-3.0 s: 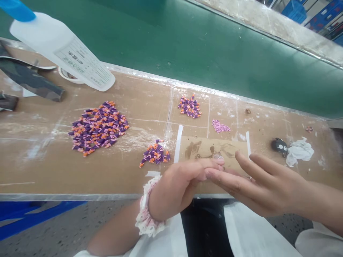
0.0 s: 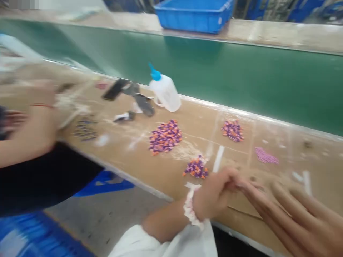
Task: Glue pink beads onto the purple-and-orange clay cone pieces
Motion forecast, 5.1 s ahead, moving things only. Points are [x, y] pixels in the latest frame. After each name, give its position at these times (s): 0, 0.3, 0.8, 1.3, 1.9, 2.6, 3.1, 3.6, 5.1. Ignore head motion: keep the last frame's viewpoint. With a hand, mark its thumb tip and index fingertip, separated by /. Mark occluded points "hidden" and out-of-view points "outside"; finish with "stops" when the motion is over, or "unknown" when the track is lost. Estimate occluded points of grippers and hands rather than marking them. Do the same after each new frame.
left hand: [241, 189]/[241, 189] [235, 187]/[240, 188] [239, 188]/[251, 189] [238, 186]/[244, 192] [238, 186]/[253, 184] [252, 204]/[259, 199] [289, 226]/[290, 247] [290, 234]/[285, 252] [287, 242]/outside
right hand: [267, 226]/[245, 206] [264, 211]/[244, 192] [267, 213]/[249, 196] [266, 221]/[247, 197] [264, 214]/[252, 195] [283, 217]/[275, 221] [314, 236]/[312, 235] [314, 247]/[311, 246] [305, 248]/outside

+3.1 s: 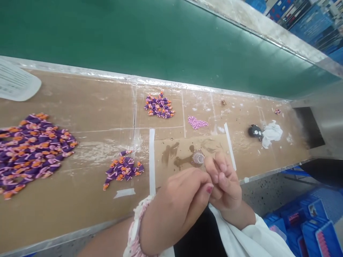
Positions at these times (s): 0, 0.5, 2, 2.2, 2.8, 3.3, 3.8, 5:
left hand: [209, 183]/[211, 199] [210, 188]/[210, 202] [211, 194]/[212, 209] [209, 189]/[210, 203] [213, 183]/[215, 194] [215, 183]/[217, 188] [213, 182]/[219, 189] [209, 178]/[213, 191]
right hand: [222, 181]/[224, 176] [223, 189]/[224, 184] [220, 191]/[226, 192] [218, 189]/[224, 193] [225, 177]/[228, 177] [223, 172]/[223, 171] [224, 176]/[224, 175] [220, 174]/[218, 174]

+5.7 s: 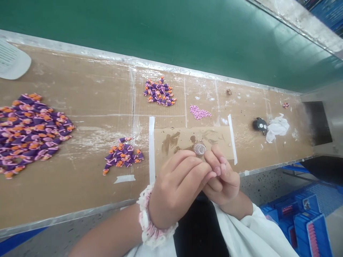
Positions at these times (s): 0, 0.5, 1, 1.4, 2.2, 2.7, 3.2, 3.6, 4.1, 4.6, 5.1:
left hand: [210, 170]/[213, 177] [210, 172]/[212, 171] [207, 172]/[212, 172] [207, 166]/[210, 173] [208, 168]/[212, 171] [206, 168]/[211, 170] [207, 169]/[209, 170] [207, 170]/[208, 173] [204, 168]/[205, 177] [215, 190]/[222, 207] [209, 165]/[209, 173]
right hand: [221, 169]/[224, 168] [219, 167]/[222, 167] [219, 166]/[221, 166] [218, 162]/[219, 164] [218, 161]/[222, 163] [218, 161]/[220, 162] [216, 162]/[219, 164] [213, 163]/[217, 165] [214, 166]/[221, 171] [230, 155]/[236, 161] [225, 158]/[230, 163]

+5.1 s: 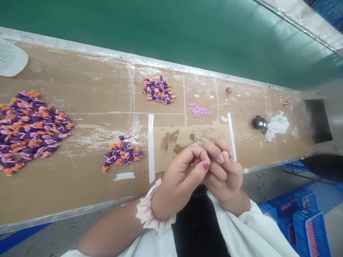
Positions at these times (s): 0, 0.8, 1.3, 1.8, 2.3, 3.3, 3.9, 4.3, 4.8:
left hand: [207, 162]/[208, 170] [161, 132]/[160, 151] [197, 161]/[194, 168] [198, 160]/[196, 173] [198, 160]/[199, 171] [201, 162]/[203, 174] [201, 162]/[205, 173] [202, 163]/[207, 172] [201, 164]/[206, 169]
right hand: [224, 155]/[229, 160] [213, 151]/[221, 156] [207, 154]/[214, 160] [208, 157]/[213, 164] [210, 157]/[215, 163] [211, 163]/[220, 169] stops

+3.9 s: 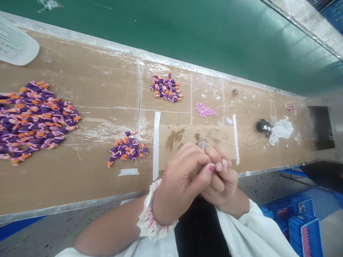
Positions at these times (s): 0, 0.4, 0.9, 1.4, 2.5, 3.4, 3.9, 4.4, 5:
left hand: [210, 163]/[214, 174] [211, 164]/[216, 173] [209, 164]/[214, 170] [205, 162]/[213, 169] [207, 165]/[215, 169] [206, 162]/[208, 175] [206, 163]/[208, 170] [204, 162]/[206, 172] [203, 164]/[209, 173]

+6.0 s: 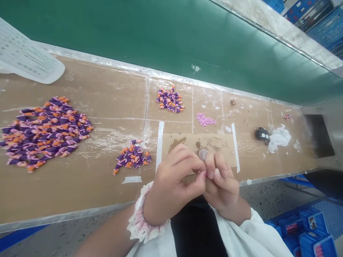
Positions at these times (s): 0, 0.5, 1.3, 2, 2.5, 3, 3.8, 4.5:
left hand: [198, 166]/[203, 179] [192, 159]/[196, 172] [193, 170]/[197, 177] [195, 171]/[197, 184] [195, 171]/[197, 182] [197, 174]/[201, 185] [203, 170]/[204, 181] [199, 175]/[203, 185]
right hand: [214, 173]/[220, 179] [214, 171]/[216, 172] [205, 167]/[212, 170] [208, 176]/[216, 180] [208, 173]/[216, 176] [214, 166]/[219, 170] [217, 171]/[222, 176] [213, 169]/[219, 176]

